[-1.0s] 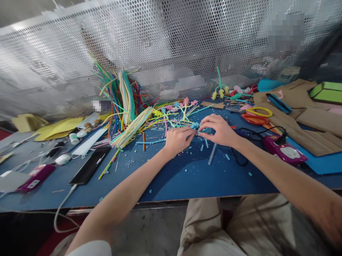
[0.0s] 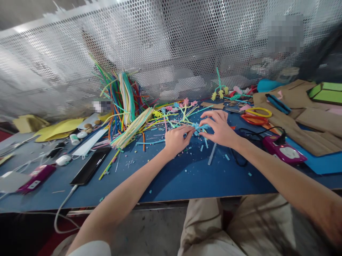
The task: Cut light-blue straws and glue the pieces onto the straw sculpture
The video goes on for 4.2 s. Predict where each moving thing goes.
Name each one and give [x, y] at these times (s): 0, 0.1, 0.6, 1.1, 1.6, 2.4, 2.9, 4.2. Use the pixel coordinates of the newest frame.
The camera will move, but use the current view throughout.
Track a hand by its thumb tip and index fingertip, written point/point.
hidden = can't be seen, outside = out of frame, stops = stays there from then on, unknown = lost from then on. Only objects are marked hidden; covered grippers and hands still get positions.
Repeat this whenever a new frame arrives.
light-blue straw flower sprig: [196, 127] [196, 127] [196, 126] [196, 127] [195, 126] [196, 126] [199, 126] [193, 118]
blue hot glue gun: [242, 133] [242, 133] [242, 133] [242, 133] [242, 133] [242, 133] hidden [222, 107]
left hand: [194, 131]/[194, 129] [194, 131]/[195, 130] [194, 131]/[194, 129] [196, 133]/[195, 129] [195, 134]/[195, 132] [195, 133]/[194, 130] [192, 130]/[192, 129] [186, 127]/[188, 126]
right hand: [200, 133]/[202, 128] [201, 132]/[202, 129] [201, 130]/[202, 130] [201, 129]/[202, 131] [202, 129]/[202, 129] [200, 131]/[201, 130] [211, 119]/[209, 120] [215, 114]/[216, 118]

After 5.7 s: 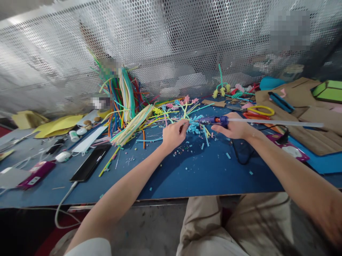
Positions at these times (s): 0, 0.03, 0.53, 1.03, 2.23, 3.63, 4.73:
blue hot glue gun: [220, 122] [220, 122] [221, 121] [223, 118] [241, 128] stops
right hand: [212, 128]/[223, 132] [212, 128]/[224, 132] [212, 128]/[226, 131] [215, 123]/[219, 125] [203, 145]/[205, 146] [204, 129]/[206, 122] [206, 124]/[216, 120]

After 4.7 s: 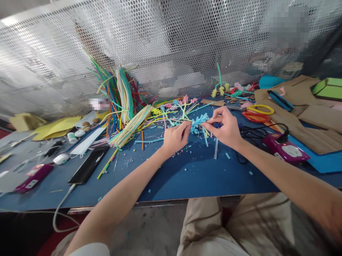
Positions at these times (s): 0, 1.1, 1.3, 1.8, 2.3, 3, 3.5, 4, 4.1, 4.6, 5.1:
translucent glue stick: [216, 149] [216, 149] [216, 149] [216, 149] [216, 149] [232, 154] [219, 150] stops
right hand: [204, 125]/[214, 120] [203, 123]/[215, 119] [203, 124]/[214, 119] [203, 125]/[212, 118] [207, 121]/[209, 125] [212, 141]/[221, 144] [204, 140]/[199, 130] [206, 138]/[199, 129] [207, 138]/[199, 129] [204, 137]/[199, 131] [208, 121]/[205, 120]

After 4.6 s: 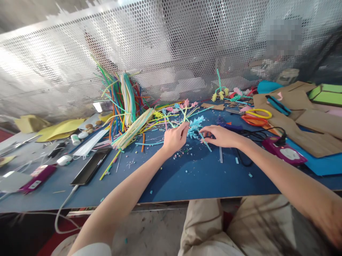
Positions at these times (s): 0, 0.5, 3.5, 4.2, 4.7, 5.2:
light-blue straw flower sprig: [198, 122] [199, 125] [188, 120] [188, 117] stops
scissors with yellow and orange handles: [251, 115] [251, 115] [234, 103] [217, 124] [219, 126] [218, 128]
left hand: [186, 128]/[188, 126] [189, 130]/[191, 129] [182, 125]/[181, 123] stops
right hand: [205, 139]/[199, 134] [209, 124]/[205, 123] [225, 111]/[233, 107] [211, 131]/[223, 128] [212, 132]/[224, 128] [211, 134]/[223, 130]

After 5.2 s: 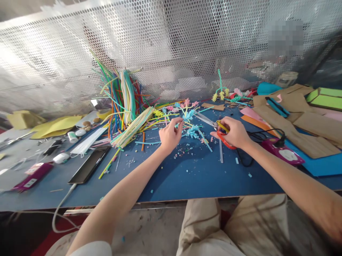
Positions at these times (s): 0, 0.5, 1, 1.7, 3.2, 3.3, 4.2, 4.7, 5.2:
light-blue straw flower sprig: [189, 116] [191, 116] [192, 116] [191, 117] [200, 126] [199, 126] [208, 143] [207, 148] [207, 148]
scissors with yellow and orange handles: [219, 128] [215, 129] [215, 129] [218, 128] [251, 118] [256, 125] stops
left hand: [182, 124]/[181, 121] [184, 125]/[183, 123] [185, 126]/[185, 124] [185, 126]/[185, 123] [188, 130]/[193, 130] [188, 129]/[191, 126] [191, 144]/[201, 144] [192, 145]/[198, 146] [193, 137]/[198, 136]
right hand: [212, 135]/[223, 130] [211, 136]/[220, 132] [211, 135]/[221, 132] [216, 131]/[227, 133] [243, 119]/[256, 112] [235, 119]/[243, 113] [211, 147]/[216, 147] [219, 143]/[220, 143] [213, 132]/[214, 133]

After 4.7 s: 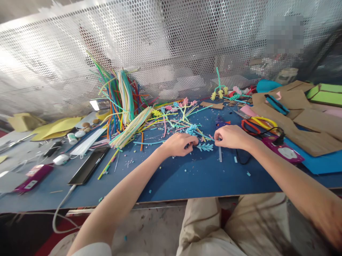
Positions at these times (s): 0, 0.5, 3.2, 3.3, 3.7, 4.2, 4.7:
scissors with yellow and orange handles: [255, 123] [255, 123] hidden [256, 92] [224, 117] [212, 129] [210, 132]
light-blue straw: hidden [200, 124] [184, 116] [184, 116] [183, 120] [186, 125] [189, 127]
left hand: [190, 145]/[196, 146] [191, 136]/[197, 135] [183, 126]/[184, 125] [182, 126]/[184, 125] [185, 126]/[188, 126] [185, 128]/[189, 129] [188, 131]/[190, 133]
right hand: [218, 142]/[218, 142] [211, 131]/[212, 132] unknown

